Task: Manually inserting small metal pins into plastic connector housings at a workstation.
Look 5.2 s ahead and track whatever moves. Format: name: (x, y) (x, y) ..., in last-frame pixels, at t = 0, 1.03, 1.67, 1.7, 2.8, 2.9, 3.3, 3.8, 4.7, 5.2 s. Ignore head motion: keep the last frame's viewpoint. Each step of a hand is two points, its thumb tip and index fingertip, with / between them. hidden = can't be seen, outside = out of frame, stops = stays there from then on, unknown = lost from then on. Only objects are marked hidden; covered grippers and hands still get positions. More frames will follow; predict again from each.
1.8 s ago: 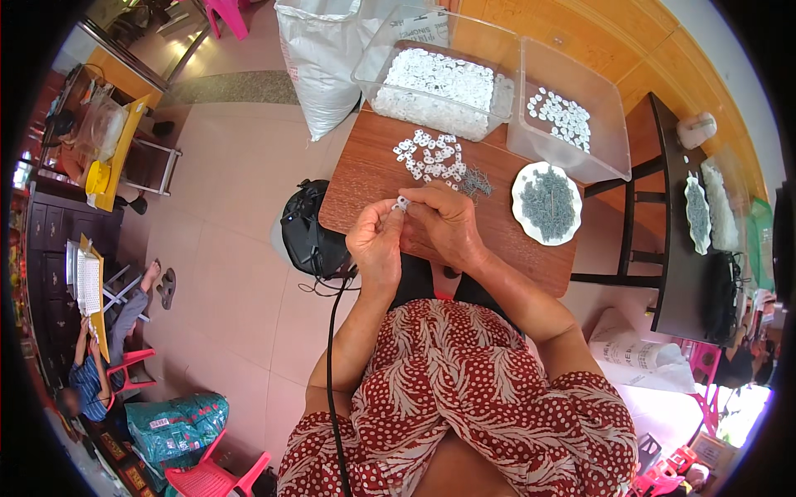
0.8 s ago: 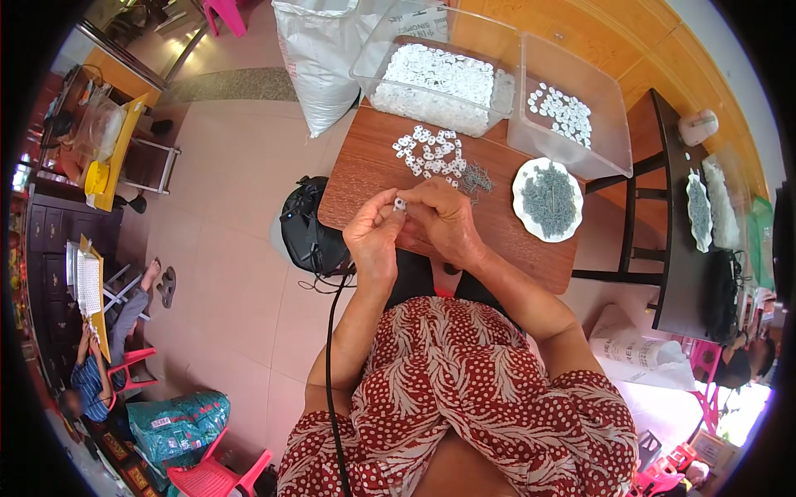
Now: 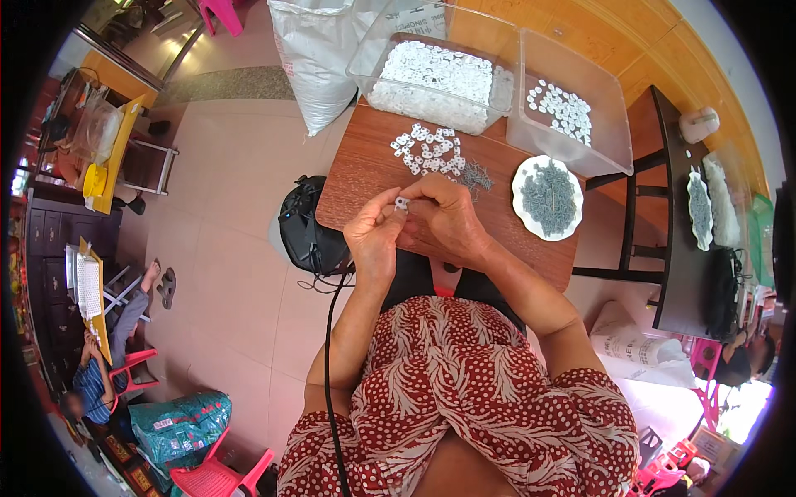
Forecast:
white plastic connector housing: (402, 203) (397, 203) (397, 206) (397, 206) (400, 207) (399, 208) (397, 208) (397, 213) (455, 189) hidden
left hand: (400, 211)/(398, 191) (393, 205)/(392, 189) (389, 207)/(390, 195) (390, 207)/(390, 195) (390, 211)/(393, 198) (388, 211)/(392, 197) (387, 212)/(388, 198) (387, 214)/(390, 201) (404, 203)/(409, 196) (389, 153)/(388, 144)
right hand: (411, 207)/(409, 199) (404, 214)/(400, 194) (400, 221)/(399, 197) (401, 221)/(399, 197) (407, 215)/(406, 196) (406, 216)/(407, 196) (401, 218)/(404, 194) (399, 221)/(405, 199) (460, 193)/(460, 184) (572, 121)/(574, 110)

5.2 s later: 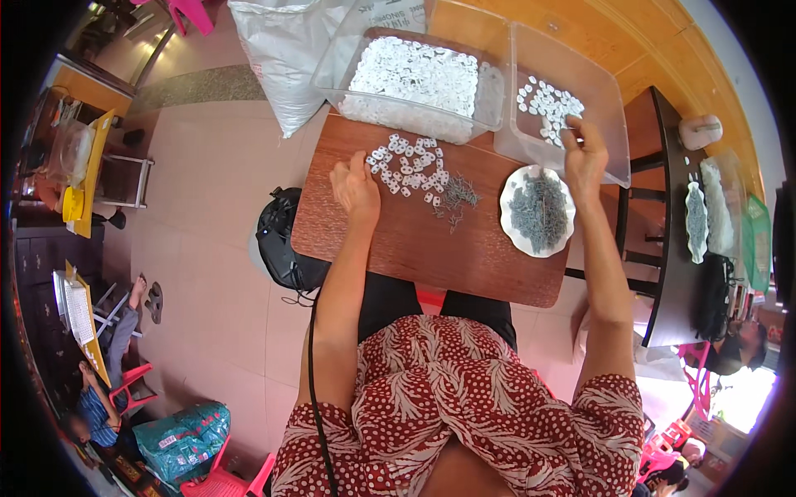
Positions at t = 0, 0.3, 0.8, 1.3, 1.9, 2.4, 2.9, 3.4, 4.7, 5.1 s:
left hand: (365, 167)/(363, 156) (367, 159)/(362, 154) (388, 218)/(385, 217) (396, 238)/(396, 233) (397, 241)/(397, 238) (395, 240)/(396, 236) (399, 244)/(402, 238) (394, 245)/(398, 245) (390, 243)/(395, 243) (391, 241)/(397, 238)
right hand: (567, 130)/(570, 118) (506, 185)/(505, 178) (447, 221)/(443, 217) (452, 216)/(446, 207) (444, 210)/(440, 205) (434, 224)/(433, 219) (413, 248)/(415, 238) (404, 253)/(407, 241) (403, 245)/(405, 238) (403, 242)/(402, 239)

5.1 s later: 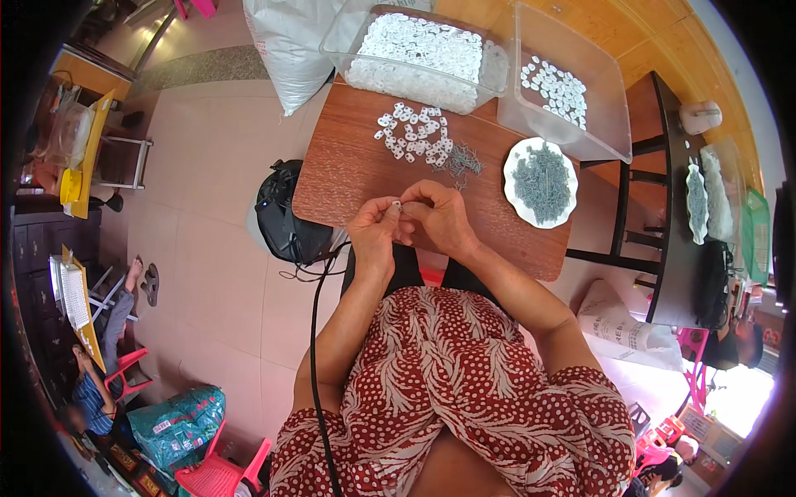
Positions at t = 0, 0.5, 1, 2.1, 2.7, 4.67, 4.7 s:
small white plastic piece: (396, 204) (391, 200) (369, 196) (385, 189) (382, 193) hidden hidden
left hand: (396, 204)/(401, 202) (390, 197)/(394, 197) (367, 196)/(372, 195) (382, 190)/(387, 187) (380, 195)/(384, 190) (388, 196)/(383, 180) (388, 195)/(383, 179)
right hand: (408, 205)/(407, 202) (403, 192)/(405, 189) (388, 123)/(386, 121) (404, 196)/(403, 191) (413, 190)/(406, 183) (400, 192)/(396, 186) (400, 192)/(396, 185)

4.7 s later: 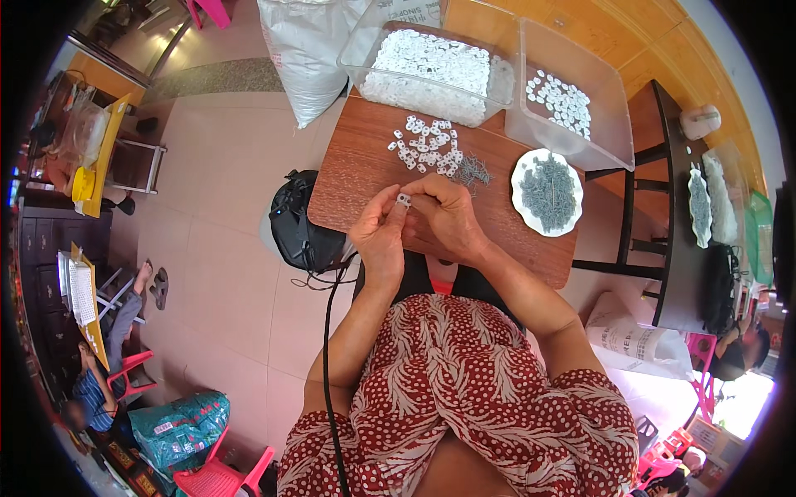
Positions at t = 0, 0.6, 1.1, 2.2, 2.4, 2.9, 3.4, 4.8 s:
white plastic connector housing: (404, 199) (395, 194) (387, 195) (379, 201) (379, 202) (382, 207) (513, 141) hidden
left hand: (401, 202)/(396, 187) (390, 197)/(390, 186) (383, 200)/(378, 186) (368, 208)/(370, 191) (366, 208)/(370, 195) (371, 210)/(377, 199) (376, 172)/(373, 165) (403, 199)/(401, 194)
right hand: (413, 200)/(409, 193) (404, 208)/(397, 186) (394, 206)/(389, 183) (385, 208)/(386, 186) (384, 209)/(386, 190) (387, 210)/(391, 194) (519, 145)/(521, 137) (456, 191)/(453, 187)

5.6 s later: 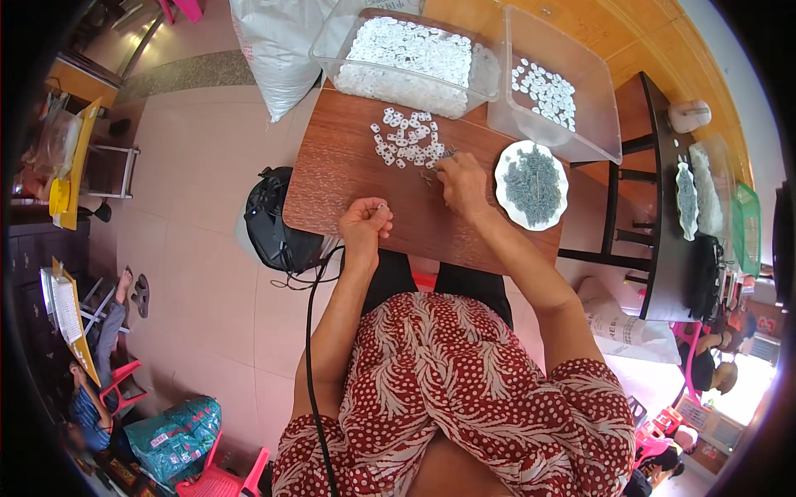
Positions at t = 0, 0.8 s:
right hand: (441, 176)/(440, 170) (423, 199)/(426, 197)

